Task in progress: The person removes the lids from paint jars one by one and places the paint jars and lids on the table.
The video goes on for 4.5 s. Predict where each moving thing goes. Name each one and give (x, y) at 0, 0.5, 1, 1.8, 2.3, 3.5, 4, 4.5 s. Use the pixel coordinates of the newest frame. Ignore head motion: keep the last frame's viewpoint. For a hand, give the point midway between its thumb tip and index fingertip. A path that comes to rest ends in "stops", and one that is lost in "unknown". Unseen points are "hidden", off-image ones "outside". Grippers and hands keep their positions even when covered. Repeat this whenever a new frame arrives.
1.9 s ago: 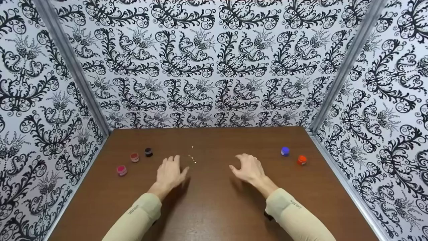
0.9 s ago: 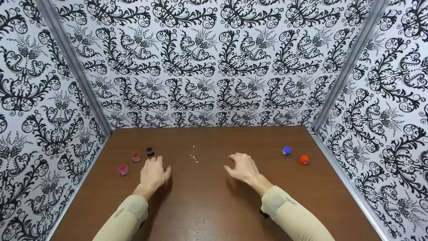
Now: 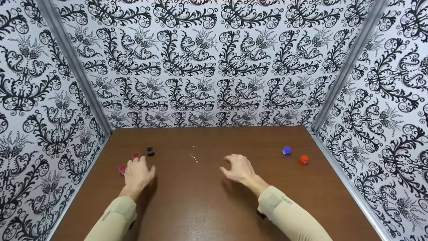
magenta paint jar: (122, 173) hidden hidden hidden hidden hidden (126, 169) (131, 167)
magenta jar lid: (122, 168) (122, 168) (122, 168) (122, 168) (124, 168) (124, 168) (125, 165) (130, 163)
left hand: (149, 165) (142, 166) (133, 166) (125, 169) (124, 172) (126, 172) (128, 169) (133, 168)
right hand: (224, 165) (219, 166) (214, 168) (206, 170) (200, 170) (192, 174) (190, 174) (189, 170)

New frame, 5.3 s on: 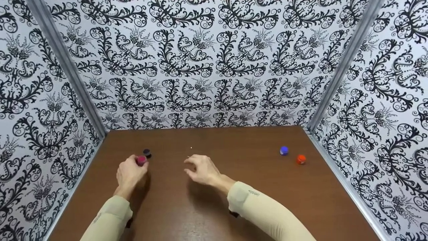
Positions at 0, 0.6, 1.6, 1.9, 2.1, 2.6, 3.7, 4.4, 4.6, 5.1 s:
magenta paint jar: (141, 163) (152, 161) (175, 158) (182, 160) (188, 160) hidden hidden hidden hidden hidden
magenta jar lid: (141, 159) (153, 157) (175, 154) (182, 156) (188, 157) (199, 159) (205, 157) (208, 159) (210, 158) (211, 156)
left hand: (145, 164) (155, 161) (179, 159) (186, 161) (191, 162) (199, 165) (207, 164) (214, 164) stops
right hand: (186, 168) (184, 166) (189, 160) (191, 160) (193, 160) (198, 162) (204, 162) (207, 163) (208, 162) (210, 158)

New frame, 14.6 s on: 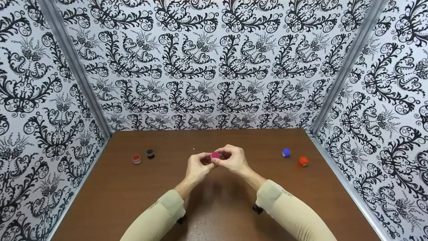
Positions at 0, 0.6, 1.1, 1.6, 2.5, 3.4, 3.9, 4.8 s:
magenta paint jar: hidden hidden hidden hidden hidden (208, 160) (205, 158) (196, 153)
magenta jar lid: (215, 155) (214, 156) (214, 156) (214, 155) (213, 156) (212, 154) (211, 156) (207, 165)
left hand: (219, 161) (219, 162) (218, 163) (217, 163) (217, 163) (214, 163) (209, 161) (198, 156)
right hand: (215, 159) (213, 159) (213, 158) (213, 157) (212, 159) (212, 157) (211, 159) (207, 168)

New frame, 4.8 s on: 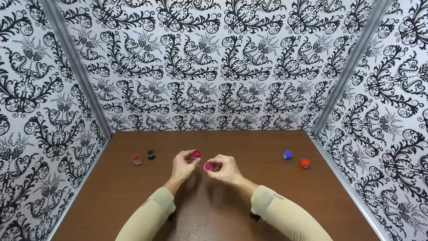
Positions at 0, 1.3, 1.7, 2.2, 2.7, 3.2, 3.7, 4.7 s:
magenta paint jar: (197, 155) (189, 154) (187, 157) stops
magenta jar lid: (209, 167) (202, 177) (201, 180) stops
left hand: (199, 157) (192, 157) (191, 160) (190, 162) (190, 162) (190, 163) (190, 162) (176, 158)
right hand: (208, 169) (202, 181) (202, 184) (202, 184) (201, 186) (201, 186) (202, 181) (197, 174)

